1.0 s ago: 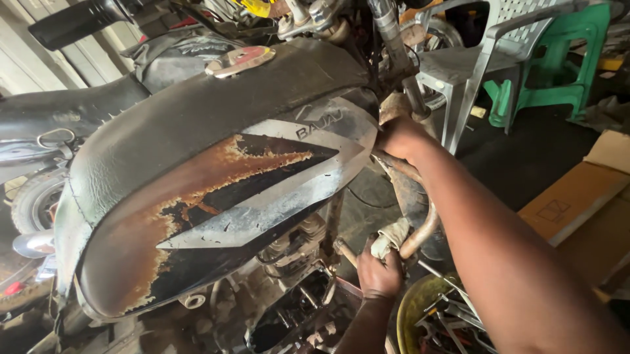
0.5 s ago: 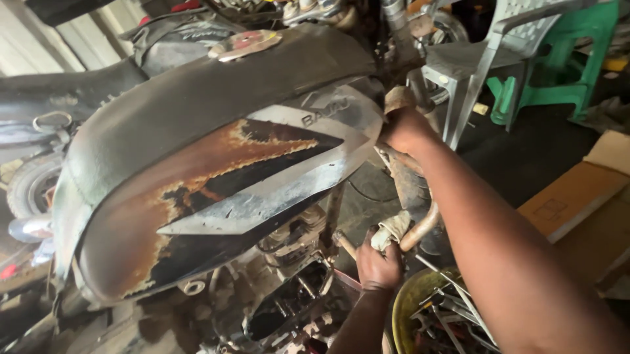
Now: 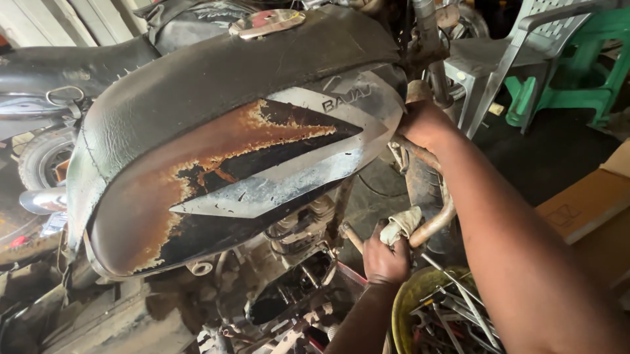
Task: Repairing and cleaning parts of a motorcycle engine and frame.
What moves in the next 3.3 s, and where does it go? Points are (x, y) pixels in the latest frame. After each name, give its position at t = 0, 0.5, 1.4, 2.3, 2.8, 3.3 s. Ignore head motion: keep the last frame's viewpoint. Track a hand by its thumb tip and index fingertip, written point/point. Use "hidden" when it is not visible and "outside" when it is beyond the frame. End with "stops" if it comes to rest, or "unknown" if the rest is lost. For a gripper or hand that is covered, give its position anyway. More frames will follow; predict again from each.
left hand: (401, 233)/(398, 221) (400, 232)/(398, 219) (396, 231)/(385, 217) (392, 236)/(386, 221) (395, 235)/(397, 219) (399, 230)/(387, 215)
right hand: (385, 121)/(396, 119) (385, 122)/(390, 117) (383, 131)/(389, 127) (383, 128)/(389, 118) (389, 130)/(399, 123) (405, 108)/(419, 100)

